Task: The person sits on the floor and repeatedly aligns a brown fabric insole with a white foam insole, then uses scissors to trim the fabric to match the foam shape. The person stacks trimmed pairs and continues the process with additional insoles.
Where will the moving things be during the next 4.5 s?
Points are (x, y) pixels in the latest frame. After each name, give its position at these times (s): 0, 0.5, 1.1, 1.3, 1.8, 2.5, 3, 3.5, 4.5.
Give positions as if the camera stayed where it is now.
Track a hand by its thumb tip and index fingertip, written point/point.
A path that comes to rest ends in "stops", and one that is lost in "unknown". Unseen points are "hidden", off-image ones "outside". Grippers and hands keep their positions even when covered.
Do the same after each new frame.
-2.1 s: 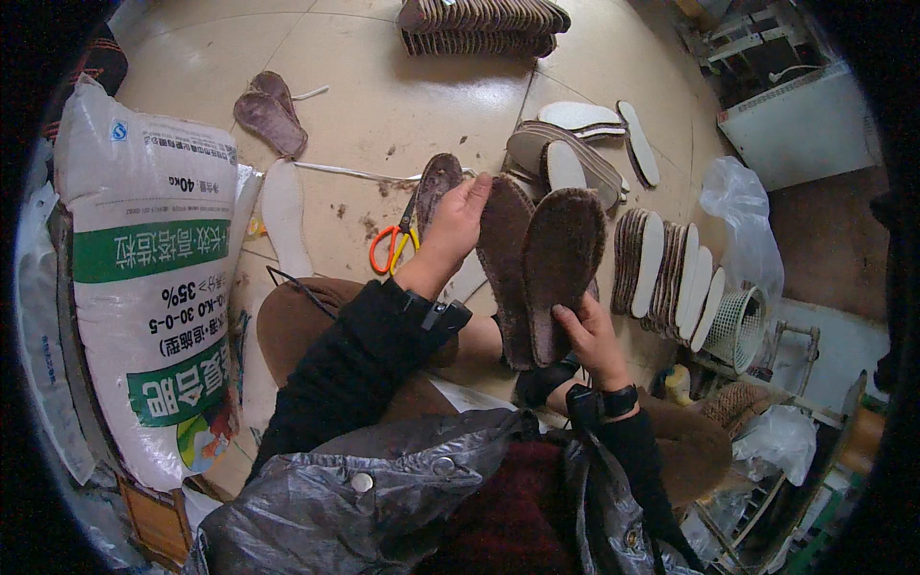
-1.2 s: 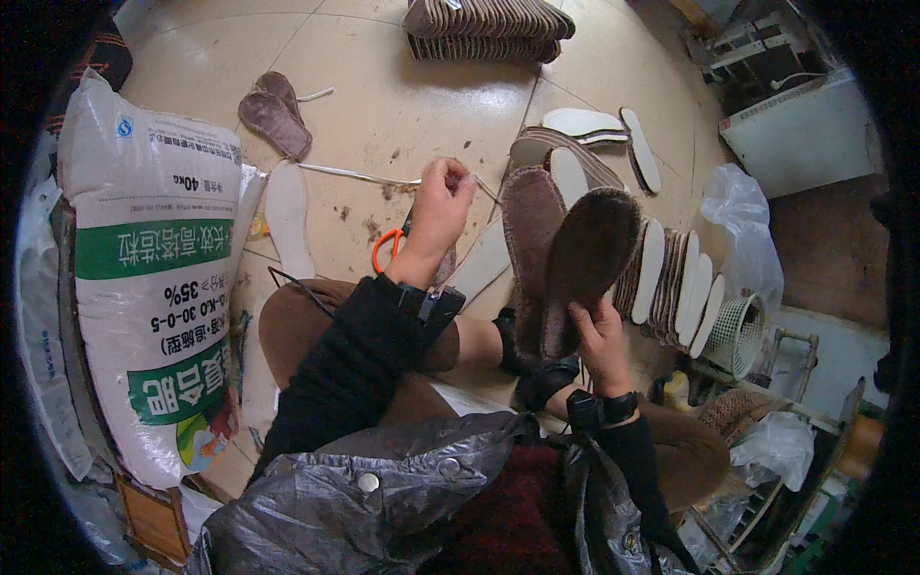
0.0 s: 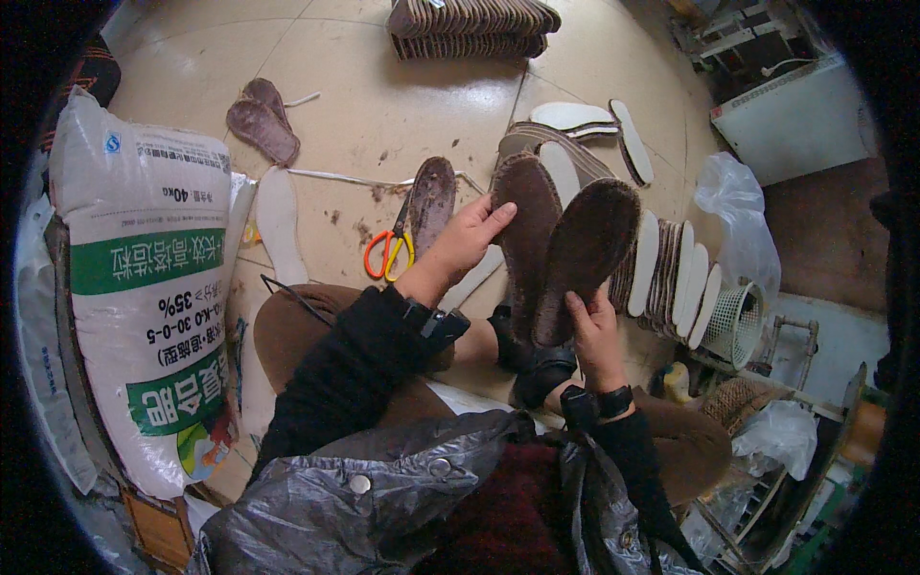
brown furry insole with white backing: (526, 241) (509, 232) (546, 230) (548, 228) (541, 223) (566, 255) (582, 243) (597, 250) (541, 269)
brown furry insole with white backing: (582, 259) (571, 266) (588, 258) (589, 258) (583, 259) (601, 251) (620, 237) (631, 248) (564, 250)
orange and yellow scissors: (392, 244) (392, 244) (392, 244) (392, 244) (392, 244) (392, 244) (403, 226) (393, 195) (473, 230)
left hand: (507, 202)/(521, 199) (478, 183)/(494, 179) (542, 273)/(534, 235) (539, 261)/(538, 253) (532, 247)/(534, 244) (545, 284)/(539, 278) (401, 244)/(392, 240) (395, 209)/(385, 209) (445, 245)/(464, 208)
right hand: (574, 291)/(573, 269) (569, 288)/(562, 273) (565, 286)/(569, 264) (567, 283)/(570, 264) (570, 281)/(569, 261) (578, 282)/(570, 263) (580, 279)/(587, 253) (592, 293)/(599, 267) (571, 304)/(572, 287)

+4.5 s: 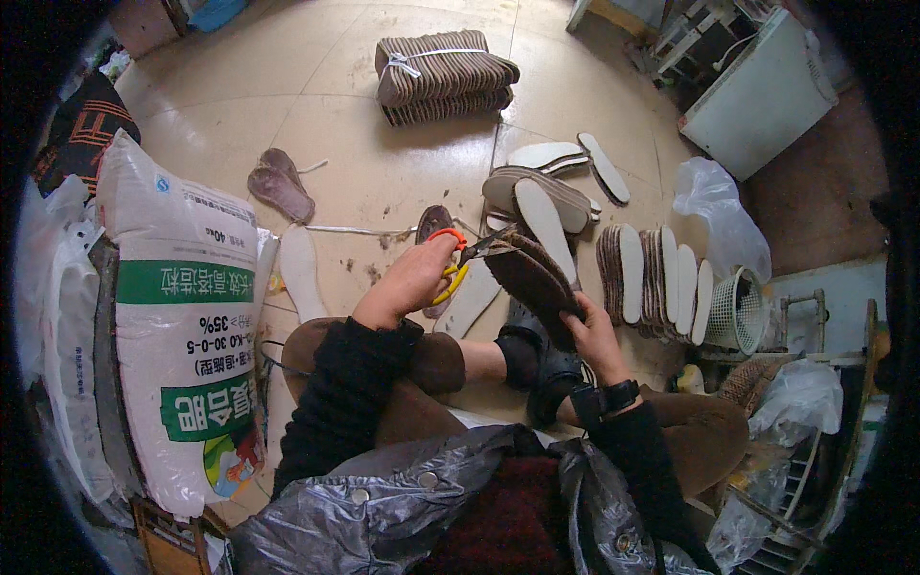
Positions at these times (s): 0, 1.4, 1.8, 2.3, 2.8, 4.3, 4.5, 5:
brown furry insole with white backing: (549, 267) (548, 259) (541, 260) (539, 259) (538, 258) (537, 259) (569, 240) (544, 252)
orange and yellow scissors: (463, 254) (451, 244) (454, 250) (456, 258) (434, 234) (384, 239) (389, 261) (387, 263)
left hand: (444, 274)/(456, 241) (433, 261)/(441, 229) (436, 267)/(446, 236) (440, 273)/(446, 253) (429, 249)/(430, 233) (389, 252)/(379, 246) (381, 274)/(381, 271) (523, 284)/(537, 278)
right hand: (564, 314)/(562, 299) (563, 320)/(563, 283) (562, 321)/(557, 293) (564, 324)/(557, 294) (566, 321)/(558, 292) (571, 314)/(561, 292) (569, 311)/(575, 277) (555, 313)/(553, 285)

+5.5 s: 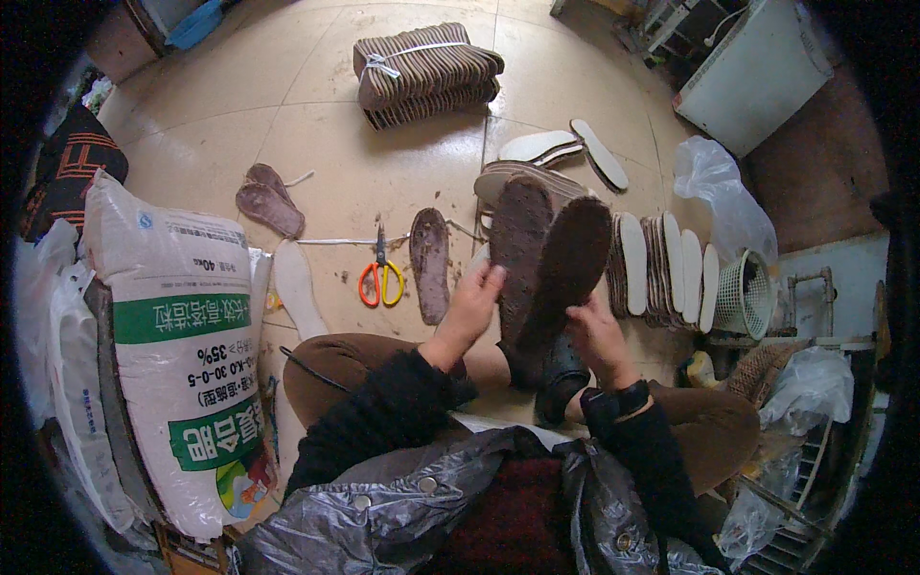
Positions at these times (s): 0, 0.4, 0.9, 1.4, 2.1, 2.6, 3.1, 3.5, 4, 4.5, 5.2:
brown furry insole with white backing: (565, 273) (568, 275) (546, 277) (543, 286) (487, 287) (648, 245) (641, 263) stops
brown furry insole with white backing: (517, 266) (507, 265) (567, 278) hidden hidden hidden hidden hidden hidden hidden hidden
brown furry insole with white backing: (527, 198) (527, 198) (527, 198) (527, 198) (527, 198) (527, 198) (527, 198) (568, 181) (538, 167) (441, 208) (475, 290)
brown furry insole with white backing: hidden hidden hidden hidden hidden hidden hidden hidden hidden (483, 251) (504, 275)
left hand: (499, 270)/(501, 272) (488, 264)/(487, 266) (531, 297)/(532, 274) (534, 297)/(522, 266) (460, 240)/(468, 223) (463, 247)/(462, 237) (464, 254)/(462, 246) (474, 265)/(471, 257) (473, 265)/(471, 256) (485, 252)/(478, 238) (494, 260)/(501, 265)
right hand: (571, 306)/(568, 275) (578, 299)/(580, 275) (543, 311)/(550, 279) (549, 307)/(552, 276) (520, 330)/(519, 311) (657, 272)/(653, 277) (653, 292)/(658, 305) (552, 259)/(583, 232) (547, 252)/(569, 213) (513, 281)/(502, 274) (550, 303)/(538, 296)

